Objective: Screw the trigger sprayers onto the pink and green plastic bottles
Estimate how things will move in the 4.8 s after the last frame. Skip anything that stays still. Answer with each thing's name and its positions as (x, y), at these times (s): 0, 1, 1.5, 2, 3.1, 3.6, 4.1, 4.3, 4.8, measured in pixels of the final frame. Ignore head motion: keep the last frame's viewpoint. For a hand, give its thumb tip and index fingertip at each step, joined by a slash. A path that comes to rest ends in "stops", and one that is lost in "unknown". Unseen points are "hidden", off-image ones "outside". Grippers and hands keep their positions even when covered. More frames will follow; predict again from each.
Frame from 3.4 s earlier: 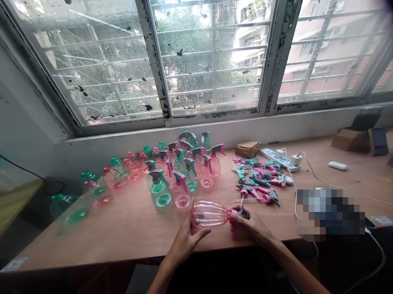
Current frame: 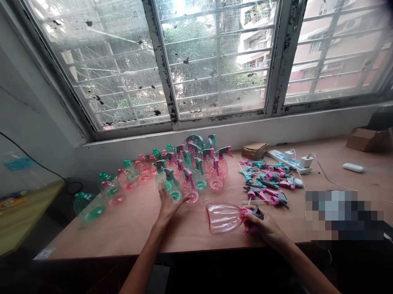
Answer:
pink ribbed bottle with trigger sprayer: (228, 218) (229, 221) (229, 220) (230, 216) (232, 212) (232, 210) (231, 213) (225, 220) (224, 217)
green spray bottle with grey trigger: (173, 188) (173, 186) (194, 182) (207, 176) (209, 169) stops
pink spray bottle with grey and pink trigger: (190, 189) (193, 189) (213, 184) (224, 180) (225, 166) stops
pink spray bottle with grey and pink trigger: (216, 176) (216, 176) (227, 177) (239, 176) (239, 163) (237, 168) stops
left hand: (189, 196)/(165, 180) (184, 196)/(164, 175) (206, 191)/(181, 174) (226, 193)/(219, 171) (236, 177)/(247, 171) (228, 186)/(230, 179) (212, 191)/(218, 194) (206, 215)/(217, 215) (215, 228)/(209, 203)

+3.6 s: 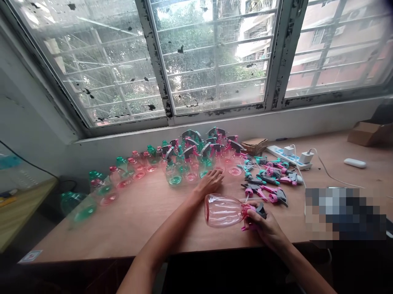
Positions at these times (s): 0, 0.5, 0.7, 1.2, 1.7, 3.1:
pink ribbed bottle with trigger sprayer: (227, 211) (226, 213) (220, 221) stops
left hand: (225, 184)/(227, 177) (206, 190)/(214, 193) (199, 216)/(212, 216) (208, 231)/(204, 203) (214, 234)/(209, 209) (215, 243)/(203, 203)
right hand: (248, 211)/(247, 206) (245, 213)/(245, 209) (240, 221)/(240, 217) (238, 221)/(238, 216) (239, 218)/(239, 215) (240, 218)/(240, 217)

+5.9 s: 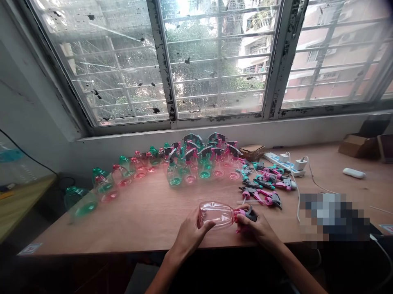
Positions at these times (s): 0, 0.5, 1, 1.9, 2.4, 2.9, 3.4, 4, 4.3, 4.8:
left hand: (213, 219)/(208, 205) (214, 233)/(200, 198) (214, 234)/(201, 200) (215, 237)/(200, 200) (217, 241)/(201, 200) (215, 239)/(200, 200) (213, 235)/(200, 199) (214, 237)/(200, 199) (214, 236)/(198, 199) (215, 241)/(201, 200)

